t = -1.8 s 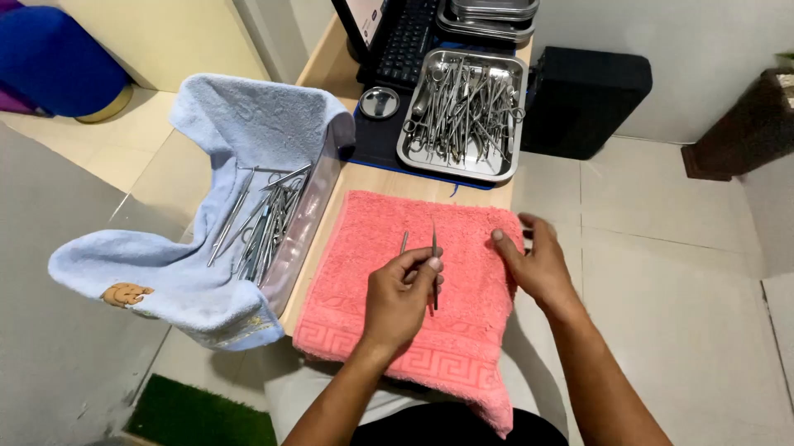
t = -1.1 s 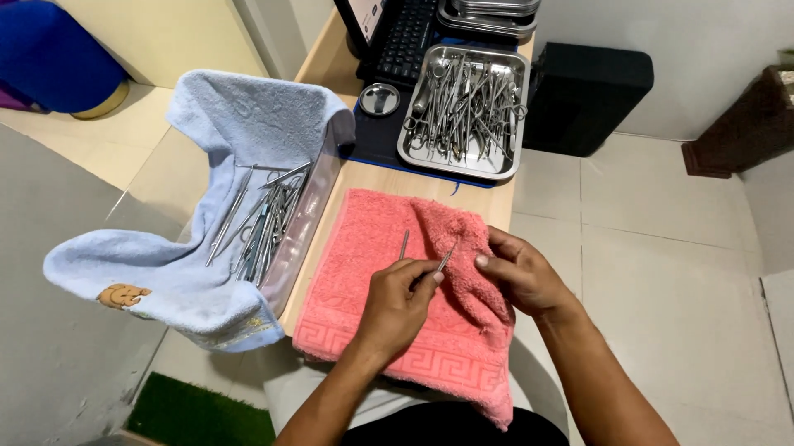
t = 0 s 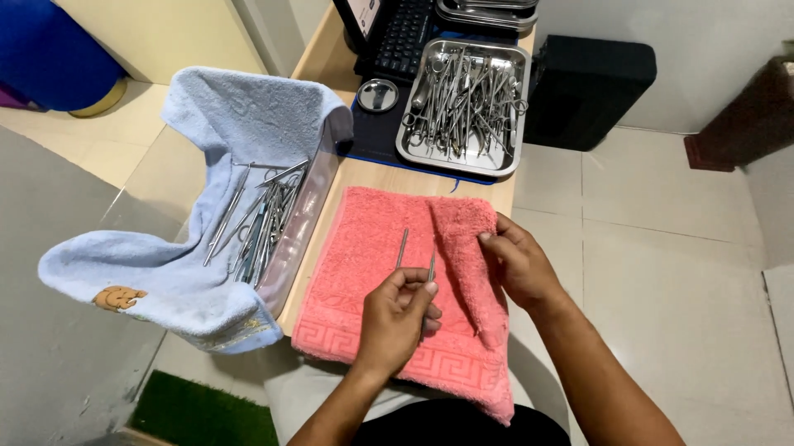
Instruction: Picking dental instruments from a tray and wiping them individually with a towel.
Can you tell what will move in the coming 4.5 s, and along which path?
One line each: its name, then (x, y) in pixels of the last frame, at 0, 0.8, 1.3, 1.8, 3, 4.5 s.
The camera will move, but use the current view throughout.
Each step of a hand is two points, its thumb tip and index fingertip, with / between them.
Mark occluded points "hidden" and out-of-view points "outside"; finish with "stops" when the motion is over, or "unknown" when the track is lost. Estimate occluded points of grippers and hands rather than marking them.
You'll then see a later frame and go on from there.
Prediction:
slim steel dental probe: (429, 282) (417, 272) (418, 242) (439, 265) (425, 302) (412, 236)
left hand: (433, 286)/(432, 279) (417, 279)/(420, 267) (407, 254)/(411, 238) (440, 271)/(438, 259) (439, 296)/(434, 283) (402, 215)/(403, 212)
right hand: (484, 237)/(469, 220) (461, 269)/(445, 254) (480, 242)/(457, 237) (461, 245)/(448, 241) (457, 258)/(457, 239) (510, 225)/(532, 202)

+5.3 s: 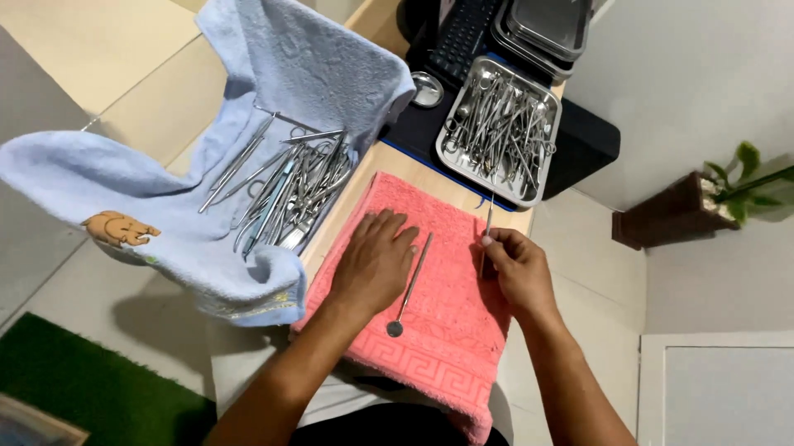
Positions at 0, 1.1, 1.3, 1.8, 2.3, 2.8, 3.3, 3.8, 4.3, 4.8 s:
pink towel: (416, 295) (416, 295) (416, 295) (416, 295) (416, 295) (416, 295) (424, 295) (413, 306) (415, 317) (414, 318)
slim steel dental probe: (486, 235) (496, 121) hidden hidden hidden hidden hidden hidden hidden hidden
dental mouth mirror: (413, 284) (413, 284) (413, 284) (422, 289) (452, 259) (449, 286) (454, 284) (449, 292) (451, 293) (449, 284)
left hand: (414, 251)/(413, 230) (410, 251)/(403, 224) (410, 248)/(404, 223) (400, 237)/(407, 225) (474, 270)/(476, 252) (480, 283)/(478, 270) (478, 290)/(479, 280) (481, 295)/(482, 286) (478, 298)/(485, 286) (475, 290)/(485, 279)
right hand: (487, 239)/(482, 240) (491, 120)/(498, 123) (487, 145)/(487, 143) (435, 296)/(430, 283) (480, 286)/(474, 281) (529, 260)/(545, 249) (532, 267)/(516, 253) (492, 277)/(481, 264) (494, 288)/(479, 271) (494, 268)/(470, 279)

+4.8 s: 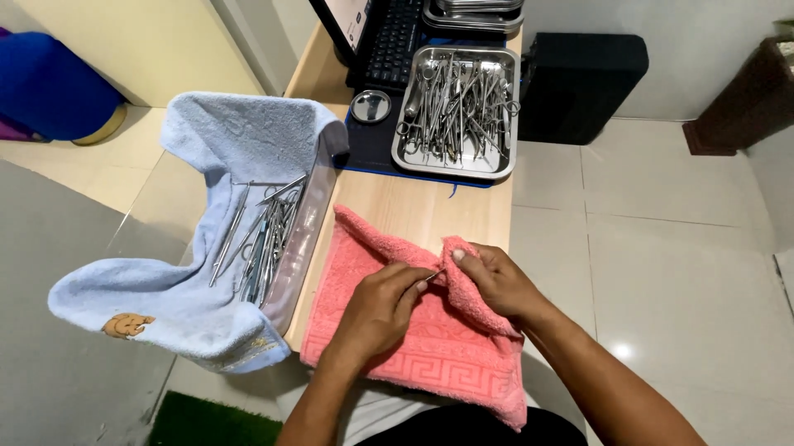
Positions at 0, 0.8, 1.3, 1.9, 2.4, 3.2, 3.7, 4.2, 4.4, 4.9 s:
pink towel: (419, 320) (413, 322) (412, 324) (410, 322) (414, 312) (406, 323) (404, 321) (411, 318) (419, 302) (415, 297)
dental mouth mirror: (424, 281) (426, 280) (428, 279) (429, 286) (398, 264) (422, 260) (422, 256) (368, 238) (405, 256) (427, 256)
left hand: (421, 286)/(432, 272) (427, 283)/(431, 272) (431, 280)/(437, 267) (429, 286)/(436, 274) (403, 263)/(410, 253) (426, 235)/(423, 238) (413, 228)/(416, 219) (332, 200)/(349, 199) (379, 214)/(395, 215) (408, 220)/(422, 218)
right hand: (457, 255)/(441, 271) (456, 252)/(442, 262) (459, 250)/(444, 261) (455, 253)/(442, 253) (472, 234)/(455, 226) (431, 266)/(422, 252) (432, 271)/(429, 263) (475, 260)/(469, 253) (524, 227)/(522, 209) (441, 289)/(443, 277)

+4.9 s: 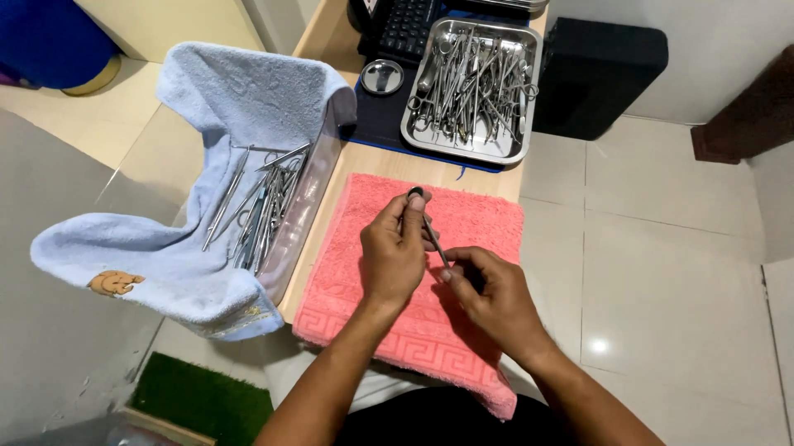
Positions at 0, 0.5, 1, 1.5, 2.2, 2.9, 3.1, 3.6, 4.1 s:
pink towel: (416, 282) (416, 282) (416, 282) (416, 282) (418, 281) (411, 268) (415, 267) stops
dental mouth mirror: (433, 238) (473, 139) (472, 80) hidden hidden hidden hidden hidden hidden
left hand: (419, 199)/(432, 199) (436, 237)/(419, 189) (431, 235)/(414, 187) (421, 228)/(416, 190) (421, 224)/(410, 185) (424, 228)/(400, 183) (423, 226)/(396, 175) (433, 218)/(392, 175) (432, 212)/(402, 172)
right hand: (446, 273)/(448, 261) (474, 170)/(477, 160) (460, 95)/(465, 86) (428, 194)/(431, 179) (421, 230)/(420, 190) (431, 239)/(445, 197) (448, 227)/(470, 183) (530, 195)/(527, 193) (505, 188)/(520, 170)

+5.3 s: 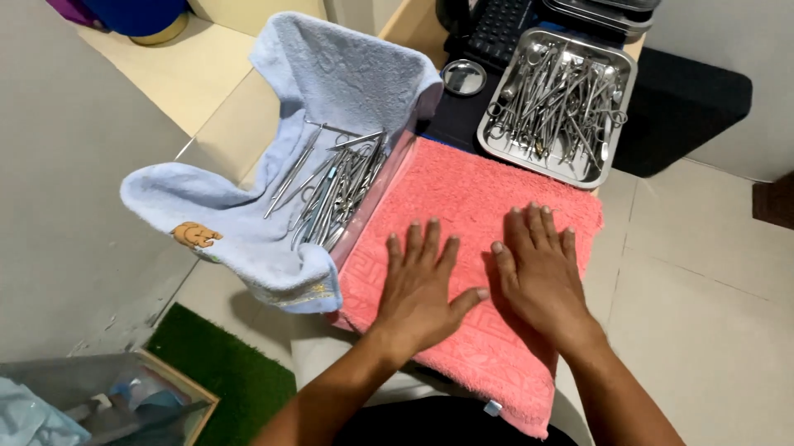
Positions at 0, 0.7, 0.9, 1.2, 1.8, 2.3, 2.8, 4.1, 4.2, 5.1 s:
double-ended dental explorer: (292, 170) (292, 170) hidden hidden hidden hidden hidden (286, 133) (284, 136) hidden
straight-handled dental pick: (290, 182) (290, 182) hidden hidden hidden hidden hidden (290, 137) (288, 139) hidden
double-ended dental scaler: (356, 140) (356, 140) (356, 140) hidden hidden hidden hidden hidden (332, 96) (300, 81)
thin double-ended dental scaler: (336, 130) (336, 130) (336, 130) (336, 130) (336, 130) (336, 130) (336, 130) (345, 113) (337, 97) (307, 82)
left hand: (484, 292)/(453, 231) (379, 206)/(372, 204) (300, 151)/(292, 142) (327, 196)/(304, 177) (290, 177)/(296, 176) (275, 178)/(279, 181) (283, 178)/(290, 171) (277, 163)/(284, 156) (268, 157)/(276, 153) (293, 179)/(300, 169)
right hand: (499, 246)/(515, 209) (459, 248)/(466, 209) (416, 196)/(415, 179) (320, 143)/(315, 139) (327, 186)/(298, 141) (313, 161)/(300, 159) (322, 157)/(315, 154) (341, 131)/(338, 117) (332, 108)/(333, 103) (285, 85)/(291, 78)

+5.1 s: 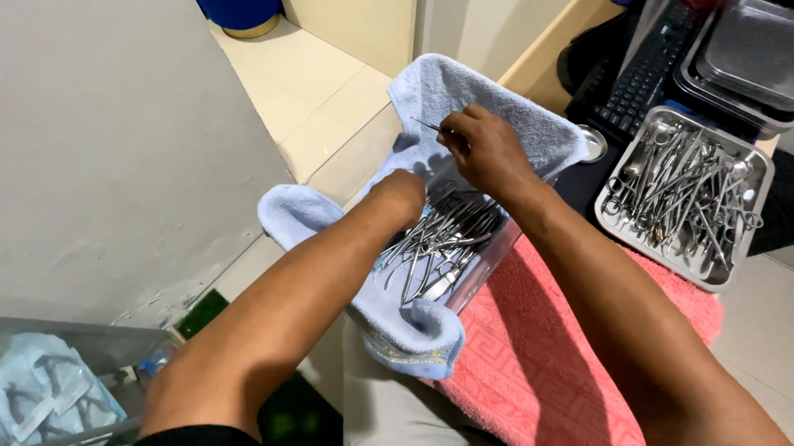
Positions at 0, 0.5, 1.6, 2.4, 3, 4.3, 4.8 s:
pink towel: (568, 347) (568, 347) (568, 347) (568, 347) (568, 347) (565, 364) (573, 370)
double-ended dental explorer: hidden hidden (551, 152) (594, 337) (583, 351) (577, 357) (577, 357)
straight-handled dental pick: hidden hidden (525, 205) (579, 361) stops
double-ended dental scaler: (457, 138) (455, 135) (601, 173) (608, 365) stops
thin double-ended dental scaler: (449, 134) (449, 132) (620, 157) (645, 380) (642, 385) (613, 364) (613, 364)
left hand: (399, 220)/(405, 210) (396, 217)/(397, 217) (563, 204)/(562, 179) (616, 356)/(592, 339) (603, 383)/(583, 348) (525, 356)/(496, 305) (533, 371)/(492, 339)
right hand: (438, 138)/(444, 131) (442, 137)/(447, 131) (626, 166)/(598, 174) (657, 366)/(674, 356) (651, 397)/(656, 375) (680, 415)/(665, 399) (678, 421)/(665, 413)

